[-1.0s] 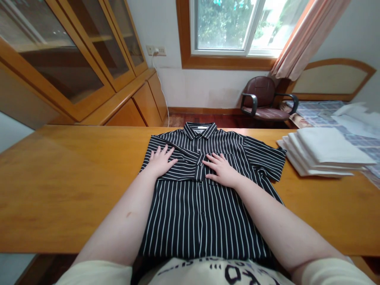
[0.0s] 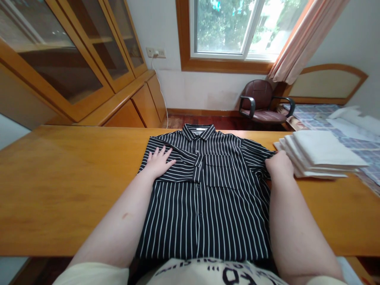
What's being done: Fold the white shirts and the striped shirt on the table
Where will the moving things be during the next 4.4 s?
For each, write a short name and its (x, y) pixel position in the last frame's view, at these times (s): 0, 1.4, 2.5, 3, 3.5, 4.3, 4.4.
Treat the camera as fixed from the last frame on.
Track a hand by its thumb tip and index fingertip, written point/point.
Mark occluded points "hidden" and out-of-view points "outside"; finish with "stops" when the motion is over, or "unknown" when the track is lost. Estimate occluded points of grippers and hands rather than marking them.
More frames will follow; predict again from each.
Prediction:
right hand: (266, 158)/(272, 151) (237, 155)/(234, 151) (251, 152)/(255, 151) (231, 161)/(233, 151) (231, 157)/(235, 148) (227, 160)/(234, 147) (227, 160)/(234, 147)

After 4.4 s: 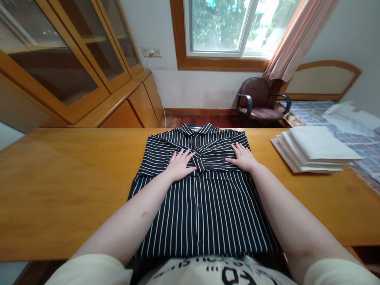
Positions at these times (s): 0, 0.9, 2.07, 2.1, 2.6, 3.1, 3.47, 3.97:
black shirt with white stripes: (199, 191) (201, 192) (202, 192) (202, 192) (202, 195) (203, 194) (202, 194) (203, 199)
left hand: (196, 168)/(195, 153) (146, 150)/(144, 150) (147, 153)/(147, 151) (147, 153)/(148, 151) (153, 154)/(152, 152) (150, 152)/(152, 151) (158, 158)/(158, 158) (147, 155)/(150, 151)
right hand: (226, 158)/(231, 145) (249, 148)/(249, 150) (255, 151)/(257, 150) (255, 151)/(256, 150) (256, 150)/(256, 149) (262, 153)/(258, 151) (251, 157)/(251, 156) (258, 154)/(260, 157)

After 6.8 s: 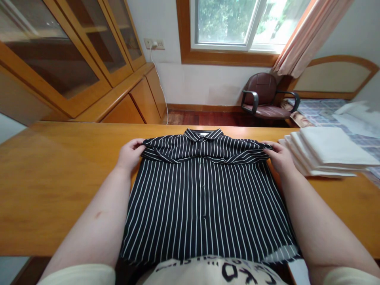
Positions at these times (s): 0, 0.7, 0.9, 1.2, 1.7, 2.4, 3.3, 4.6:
left hand: (147, 146)/(147, 143) (150, 156)/(151, 158) (157, 152)/(158, 150) (169, 158)/(170, 150) (161, 171)/(163, 171) (179, 176)/(186, 164) (171, 177)/(176, 175) (149, 151)/(147, 137)
right hand: (262, 149)/(261, 146) (257, 162)/(260, 167) (250, 160)/(250, 159) (237, 160)/(237, 152) (245, 176)/(241, 174) (234, 178)/(225, 165) (244, 166)/(241, 169) (259, 148)/(263, 140)

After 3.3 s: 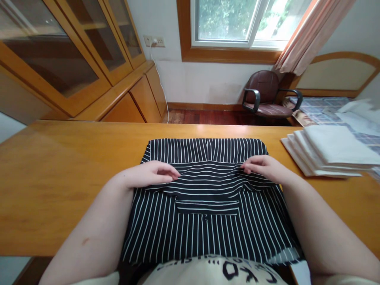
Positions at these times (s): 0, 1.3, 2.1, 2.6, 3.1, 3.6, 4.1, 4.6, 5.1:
black shirt with white stripes: (208, 197) (208, 198) (207, 198) (205, 197) (205, 197) (205, 197) (206, 199) (205, 195) (206, 190)
left hand: (172, 177)/(177, 175) (149, 150)/(148, 136) (151, 146)/(148, 138) (170, 156)/(161, 141) (164, 150)/(155, 141) (211, 151)/(209, 139) (208, 152)/(206, 140) (174, 141)/(168, 133) (160, 133)/(145, 128)
right hand: (246, 166)/(244, 169) (262, 147)/(266, 139) (254, 151)/(257, 139) (240, 160)/(242, 147) (240, 160)/(243, 147) (208, 152)/(206, 140) (238, 148)/(244, 139) (235, 144)/(241, 135) (251, 135)/(257, 130)

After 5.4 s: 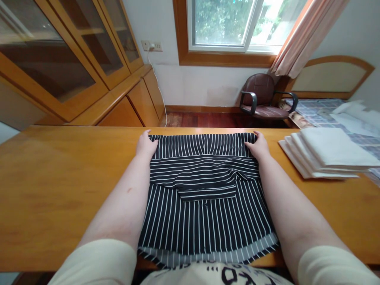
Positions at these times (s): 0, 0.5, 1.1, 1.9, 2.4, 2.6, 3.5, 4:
black shirt with white stripes: (205, 194) (206, 194) (206, 193) (207, 198) (208, 195) (210, 195) (208, 185) (209, 186)
left hand: (157, 139)/(150, 130) (158, 154)/(156, 146) (162, 152)/(160, 146) (158, 166)/(158, 162) (144, 163)/(149, 158) (151, 167)/(153, 163) (138, 149)/(146, 161) (163, 171)/(167, 165)
right hand: (246, 141)/(254, 131) (246, 145)/(248, 136) (247, 147)/(248, 146) (256, 166)/(254, 163) unknown

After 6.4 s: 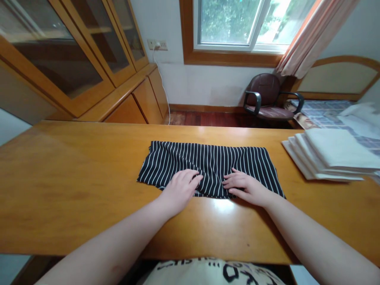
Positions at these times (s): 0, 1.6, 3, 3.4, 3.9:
black shirt with white stripes: (210, 169) (208, 176) (207, 182) (205, 172) (209, 170)
left hand: (194, 187)/(201, 180) (149, 181)/(148, 164) (190, 182)/(188, 159) (193, 168)/(191, 152) (194, 169)/(190, 150)
right hand: (230, 193)/(223, 189) (220, 204)/(214, 174) (231, 176)/(232, 160) (244, 151)/(258, 144) (219, 156)/(224, 145)

